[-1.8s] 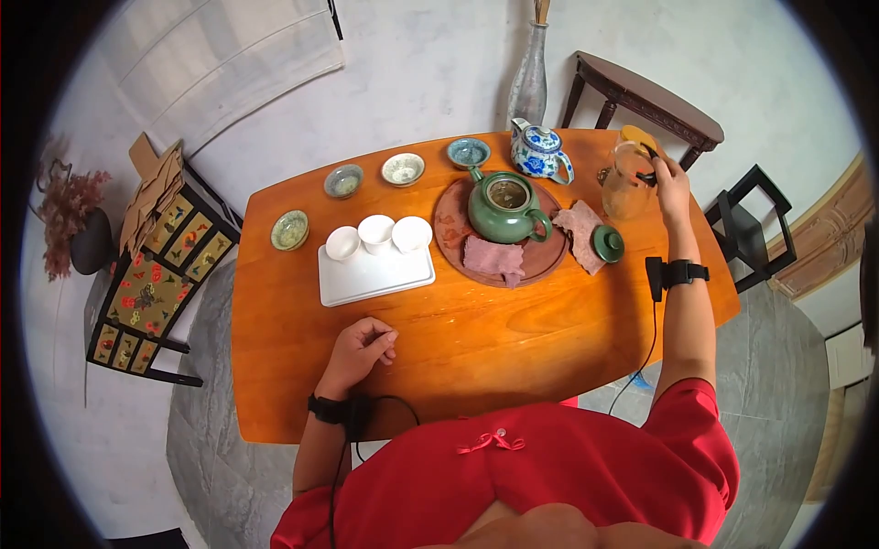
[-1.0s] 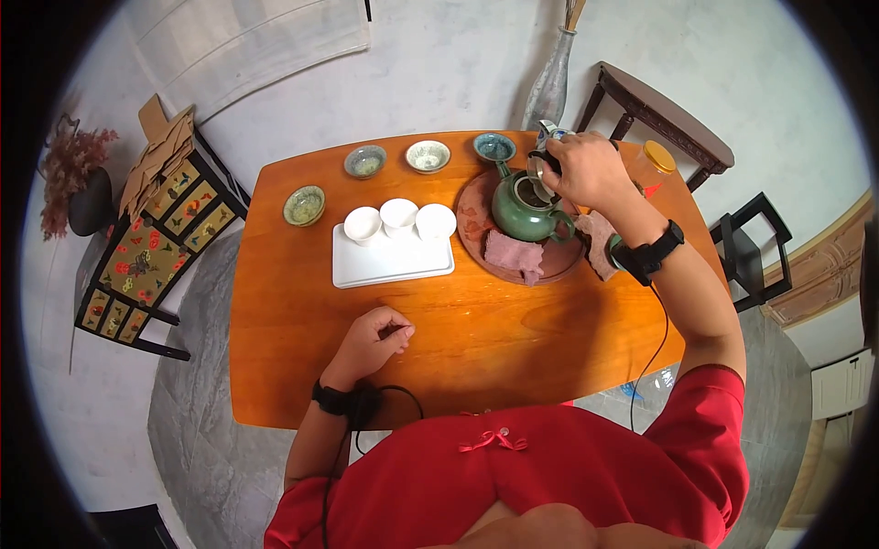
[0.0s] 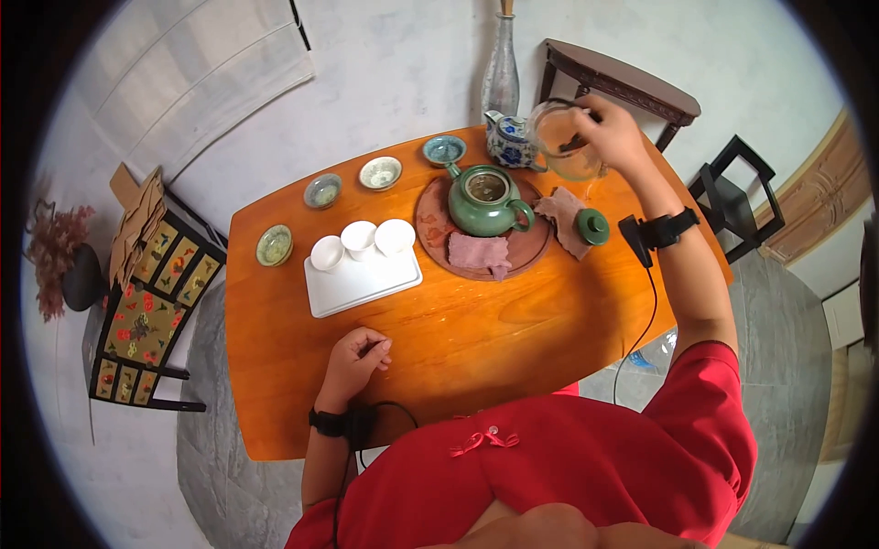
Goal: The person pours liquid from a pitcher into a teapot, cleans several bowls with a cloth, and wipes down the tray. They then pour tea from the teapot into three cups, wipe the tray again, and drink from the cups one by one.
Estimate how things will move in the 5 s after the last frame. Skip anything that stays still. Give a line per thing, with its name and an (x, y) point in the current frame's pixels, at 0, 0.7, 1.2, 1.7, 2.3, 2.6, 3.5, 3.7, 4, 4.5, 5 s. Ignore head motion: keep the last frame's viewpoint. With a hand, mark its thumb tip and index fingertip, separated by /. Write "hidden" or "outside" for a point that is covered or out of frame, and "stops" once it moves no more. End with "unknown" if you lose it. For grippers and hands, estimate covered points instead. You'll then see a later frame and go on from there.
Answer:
glass pitcher with black handle: (567, 141) (635, 182) stops
green teapot lid: (592, 226) (592, 226) (592, 226) (568, 178) (481, 185) stops
left hand: (387, 344)/(386, 345) (386, 337)/(386, 340) (387, 339)/(387, 341) (387, 342)/(386, 345) (385, 344)/(385, 346) (385, 343)/(385, 346) (385, 339)/(386, 343) (386, 341)/(386, 344) (385, 341)/(385, 344) (321, 294)/(317, 291) (337, 274)/(312, 259)
right hand: (576, 111)/(578, 105) (669, 165)/(661, 174) (620, 198)/(629, 186) (569, 177)/(571, 162) (483, 189)/(477, 175) (483, 192)/(477, 171) (509, 221)/(525, 221) (517, 213)/(525, 208) (490, 263)/(479, 248) (472, 263)/(465, 239) (483, 267)/(480, 252)

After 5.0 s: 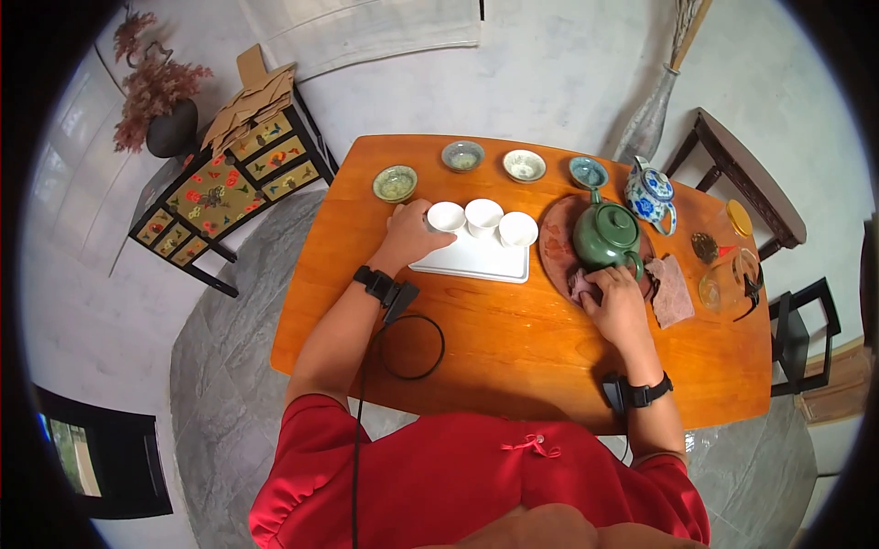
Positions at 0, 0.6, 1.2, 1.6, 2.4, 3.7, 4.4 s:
small purple cloth: (584, 287) (583, 288) (606, 286) (571, 301) (597, 270) (592, 275) (598, 273)
yellow-green bowl: (396, 184) (395, 184) (466, 225) (576, 293) (542, 222) (410, 163) (410, 163)
grey-blue bowl: (463, 156) (463, 156) (463, 156) (463, 156) (463, 156) (464, 159) (513, 171)
white cup: (445, 218) (462, 239) stops
left hand: (451, 238)/(432, 213) (382, 190)/(377, 194) (455, 217)/(455, 208) (582, 287)/(581, 282) (531, 210)/(537, 179) (443, 147)/(438, 146) (485, 158)/(487, 152)
right hand: (589, 297)/(593, 282) (595, 299)/(600, 284) (628, 277)/(628, 271) (584, 319)/(587, 310) (611, 291)/(614, 280) stops

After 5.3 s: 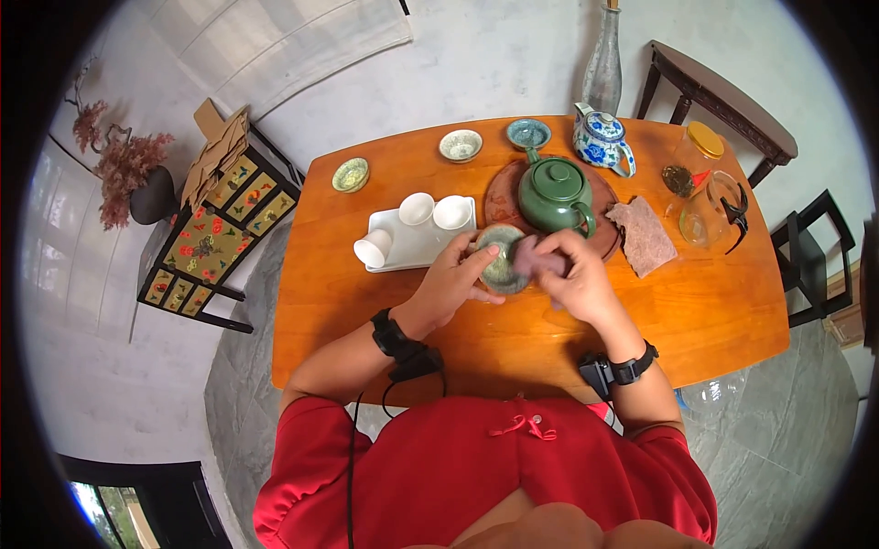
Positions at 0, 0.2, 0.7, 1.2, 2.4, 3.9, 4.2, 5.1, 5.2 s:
small purple cloth: (537, 259) (557, 292) (558, 296) (555, 298) (550, 303) stops
grey-blue bowl: (500, 259) (525, 242) (538, 246) (536, 249) (532, 256) stops
white rectangular tray: (419, 239) (419, 239) (419, 239) (418, 237) (323, 309) stops
white cup: (372, 248) (372, 248) (372, 248) (365, 259) (312, 317) (287, 311) hidden hidden hidden
white cup: (416, 210) (416, 210) (416, 210) (409, 208) (311, 282) (305, 284) (309, 283) (305, 293) (301, 296)
white cup: (452, 213) (452, 213) (452, 213) (445, 196) (334, 260) (323, 264) stops
left hand: (497, 246)/(501, 239) (512, 241)/(512, 225) (370, 211)/(371, 194) (367, 237)/(373, 228) (286, 330)/(289, 323) (304, 295)/(286, 266) (323, 293)/(304, 261) (322, 297)/(299, 266) (314, 301)/(295, 279)
right hand: (542, 266)/(546, 251) (547, 249)/(541, 237) (545, 248)/(537, 234) (541, 252)/(533, 241) (535, 260)/(527, 248) (533, 263)/(526, 250) (536, 260)/(531, 248) (534, 262)/(529, 253) (532, 263)/(527, 254)

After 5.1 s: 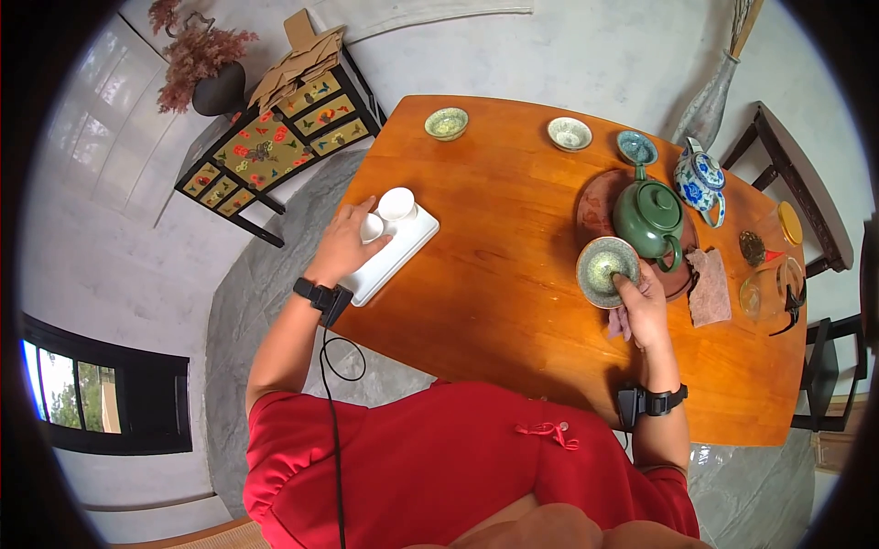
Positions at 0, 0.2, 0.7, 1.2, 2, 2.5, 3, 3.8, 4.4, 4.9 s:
small purple cloth: (618, 324) (617, 324) (620, 323) (618, 325) (615, 325) (614, 330) (631, 272) (619, 283) (626, 276) (651, 261)
grey-blue bowl: (607, 272) (606, 273) (608, 271) (608, 274) (603, 275) (599, 281) (579, 284) (515, 125) (505, 124) (505, 124)
cream patterned bowl: (569, 135) (569, 135) (569, 135) (569, 135) (569, 135) (569, 135) (569, 135) (569, 135) (569, 135) (579, 164)
left hand: (387, 238)/(371, 199) (375, 239)/(360, 211) (385, 242)/(364, 202) (402, 194)/(395, 174) (343, 277)/(338, 264) (499, 274)/(501, 242) (577, 279)/(583, 273) (513, 124)/(514, 127) (557, 136)/(535, 124) (567, 169)/(563, 162)
right hand: (618, 277)/(614, 266) (616, 277)/(613, 267) (619, 276)/(614, 268) (618, 278)/(614, 267) (614, 277)/(610, 269) (611, 285)/(609, 270) (630, 276)/(646, 263) (622, 292)/(625, 272) (626, 292)/(631, 268) (646, 271)/(660, 258)

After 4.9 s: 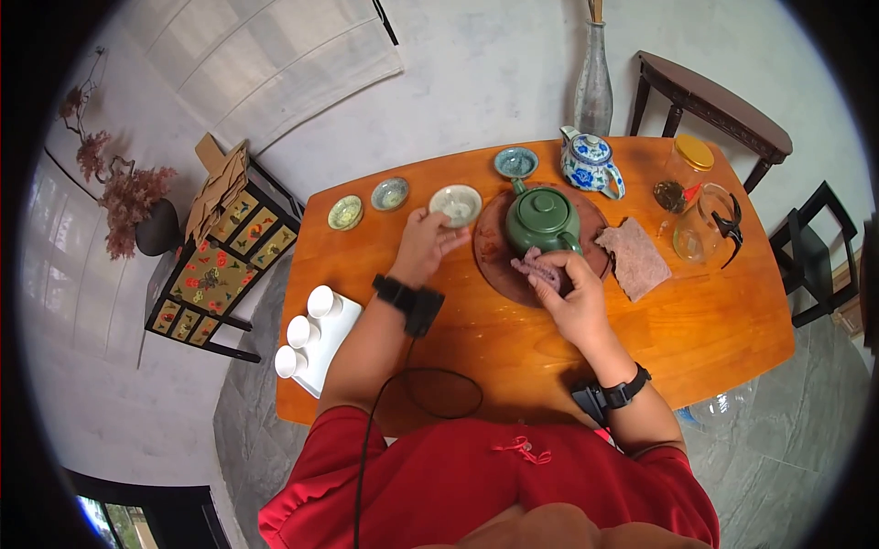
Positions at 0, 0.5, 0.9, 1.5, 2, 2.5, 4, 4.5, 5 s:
small purple cloth: (537, 269) (519, 298) (515, 310) (525, 285) (490, 313) (416, 337) (390, 338) stops
pinkish-brown cloth: (633, 258) (633, 258) (633, 258) (633, 258) (633, 258) (626, 240) (442, 207) (455, 199) (430, 259)
cream patterned bowl: (455, 207) (513, 289) (515, 291) (377, 237) stops
left hand: (444, 217)/(442, 211) (507, 290)/(503, 276) (505, 291)/(502, 271) (370, 243)/(377, 240) (472, 292)/(486, 284) (402, 318)/(414, 305) (387, 327)/(390, 311) stops
right hand: (536, 281)/(544, 263) (515, 300)/(516, 283) (512, 317)/(508, 303) (526, 291)/(525, 277) (484, 324)/(481, 305) (639, 260)/(645, 238) (438, 230)/(436, 220) (449, 177)/(457, 166) (443, 270)/(427, 247)

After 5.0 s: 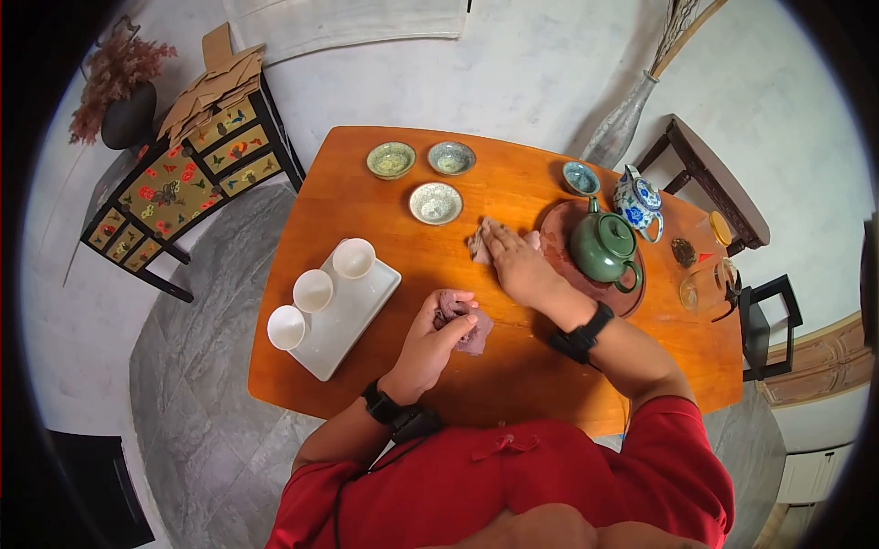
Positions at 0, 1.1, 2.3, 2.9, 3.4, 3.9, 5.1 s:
pinkish-brown cloth: (485, 243) (470, 267) (538, 189) (538, 189) (538, 189) (564, 193) (510, 253)
teal blue bowl: (580, 178) (580, 178) (588, 176) (532, 136) (496, 155) stops
right hand: (503, 260)/(491, 230) (488, 285)/(472, 265) (543, 171)/(554, 171) (532, 150)/(533, 150) (516, 165)/(523, 155) (563, 194)/(563, 191) (529, 263)/(523, 261)

